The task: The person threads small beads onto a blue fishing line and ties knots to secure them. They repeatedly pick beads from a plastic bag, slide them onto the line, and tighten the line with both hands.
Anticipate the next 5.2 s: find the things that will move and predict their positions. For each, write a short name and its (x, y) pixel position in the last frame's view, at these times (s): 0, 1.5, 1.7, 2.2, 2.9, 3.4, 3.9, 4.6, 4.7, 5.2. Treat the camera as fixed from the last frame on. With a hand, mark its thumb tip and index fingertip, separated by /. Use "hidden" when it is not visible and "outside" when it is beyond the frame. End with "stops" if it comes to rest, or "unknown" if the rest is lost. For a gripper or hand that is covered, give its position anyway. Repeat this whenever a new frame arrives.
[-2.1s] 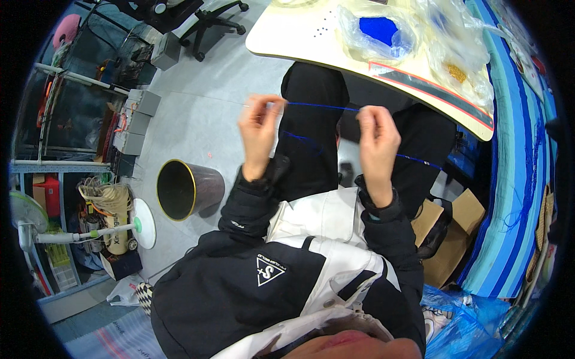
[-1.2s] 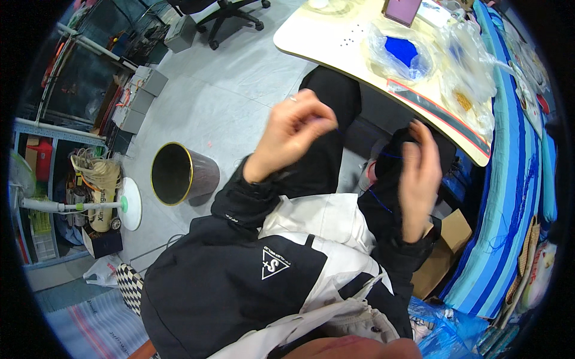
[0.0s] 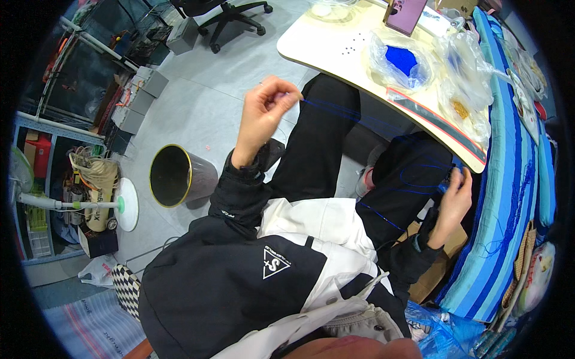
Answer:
blue beaded fishing line: (377, 124) (428, 169) (391, 148) (418, 175) (393, 157) (432, 165) hidden hidden hidden hidden
thin beading needle: hidden hidden hidden hidden hidden (374, 142) (407, 100) (403, 77) (405, 101) (405, 73)
left hand: (299, 96)/(299, 97) (350, 143)/(352, 143) (337, 127)/(336, 126) (334, 131)/(334, 131) (347, 137)/(345, 138) (346, 123)/(346, 119) (346, 59)/(345, 58) (389, 100)/(399, 85) (387, 105)/(399, 92) (386, 111)/(395, 98)
right hand: (459, 168)/(466, 166) (379, 161)/(386, 136) (413, 159)/(405, 163) (445, 165)/(455, 154) (392, 163)/(389, 160) (392, 166)/(390, 154) (424, 100)/(423, 101) (412, 92)/(413, 92) (418, 102)/(418, 100) (410, 86)/(412, 86)

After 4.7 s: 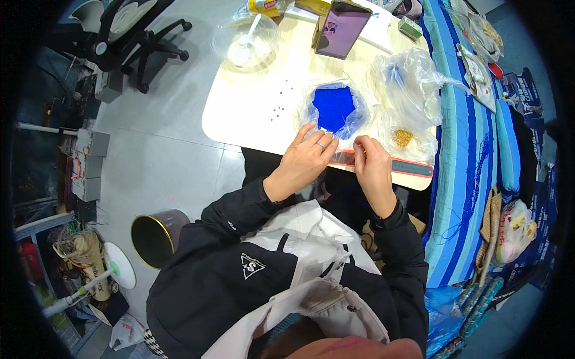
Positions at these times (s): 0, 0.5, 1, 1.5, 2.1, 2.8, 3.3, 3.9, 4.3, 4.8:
thin beading needle: (344, 147) (341, 114) (339, 115) (338, 115) (338, 116) (334, 112) (334, 114) (338, 117) (342, 124) (336, 111)
right hand: (358, 145)/(358, 143) (348, 129)/(350, 128) (344, 127)/(344, 126) (343, 127)/(344, 126) (343, 129)/(344, 127) (341, 127)/(343, 125) (340, 128)/(341, 125) (342, 130)/(343, 127) (353, 142)/(354, 142) (346, 127)/(346, 124)

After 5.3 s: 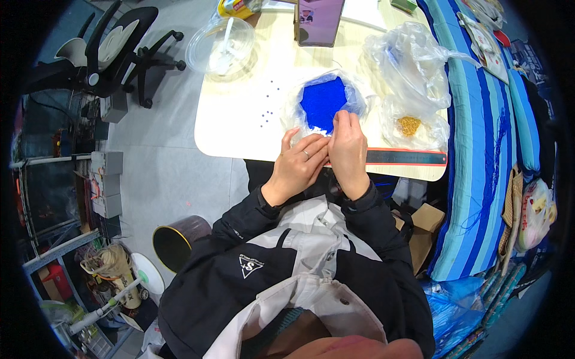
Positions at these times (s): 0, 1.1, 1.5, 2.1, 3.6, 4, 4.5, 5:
thin beading needle: (332, 109) (353, 114) (345, 149) (332, 158) (331, 154) (331, 154) (354, 156) (354, 153)
left hand: (324, 159)/(329, 147) (318, 140)/(317, 127) (320, 151)/(335, 139) (311, 163)/(319, 156) (314, 158)/(315, 150) (314, 160)/(318, 151) (309, 156)/(315, 148) (306, 127)/(316, 117)
right hand: (337, 122)/(337, 119) (357, 125)/(356, 125) (355, 152)/(355, 153) (348, 160)/(347, 153) (348, 157)/(347, 151) (347, 157)/(346, 152) (369, 156)/(370, 156) (370, 158)/(370, 155)

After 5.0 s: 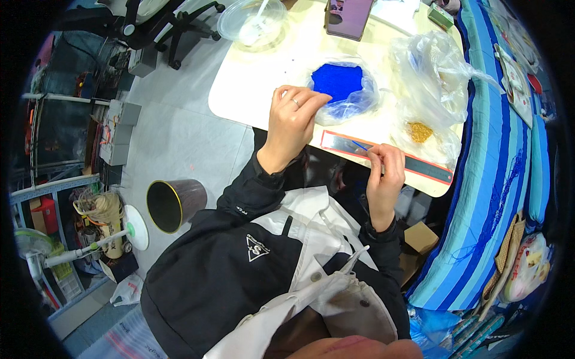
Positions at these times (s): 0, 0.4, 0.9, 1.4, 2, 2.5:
thin beading needle: (358, 145) (356, 152) (327, 146) (334, 149) (341, 153) (340, 154)
left hand: (315, 107)/(326, 99) (332, 145)/(342, 143) (310, 140)/(319, 139) (331, 161)/(329, 165) (319, 149)/(326, 154) (320, 152)/(322, 157)
right hand: (374, 154)/(374, 151) (369, 160)/(371, 157) (373, 165)/(375, 165) (349, 169)/(352, 166) (348, 171)/(356, 161) (346, 163)/(352, 162)

